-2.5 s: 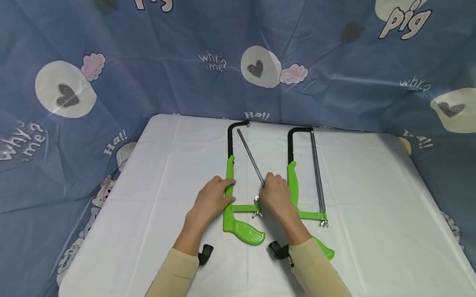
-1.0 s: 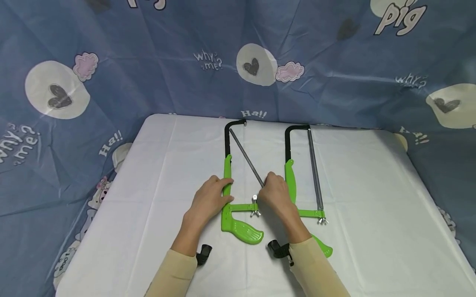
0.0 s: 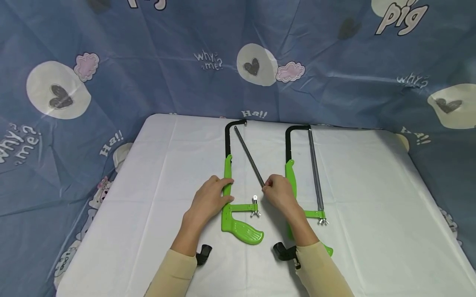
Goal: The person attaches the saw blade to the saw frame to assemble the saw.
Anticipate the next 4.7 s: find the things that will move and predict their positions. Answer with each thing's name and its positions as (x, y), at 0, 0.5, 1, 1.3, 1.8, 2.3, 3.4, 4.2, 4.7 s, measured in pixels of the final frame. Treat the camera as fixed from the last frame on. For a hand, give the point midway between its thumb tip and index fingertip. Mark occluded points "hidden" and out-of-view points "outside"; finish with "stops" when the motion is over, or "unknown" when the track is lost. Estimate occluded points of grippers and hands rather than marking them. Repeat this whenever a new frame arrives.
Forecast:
right hand: (261, 188) (262, 185) (263, 184) (263, 184) (263, 184) (260, 184) (250, 188) stops

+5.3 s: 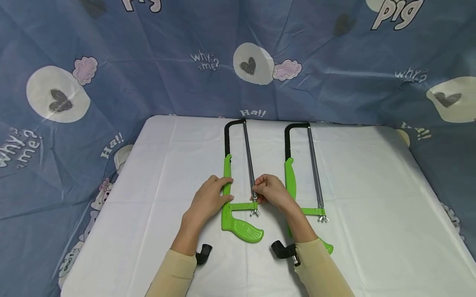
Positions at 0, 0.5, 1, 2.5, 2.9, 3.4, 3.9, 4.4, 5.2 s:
right hand: (249, 187) (249, 187) (248, 187) (249, 189) (250, 191) (256, 202) (255, 213) (252, 215) (252, 216)

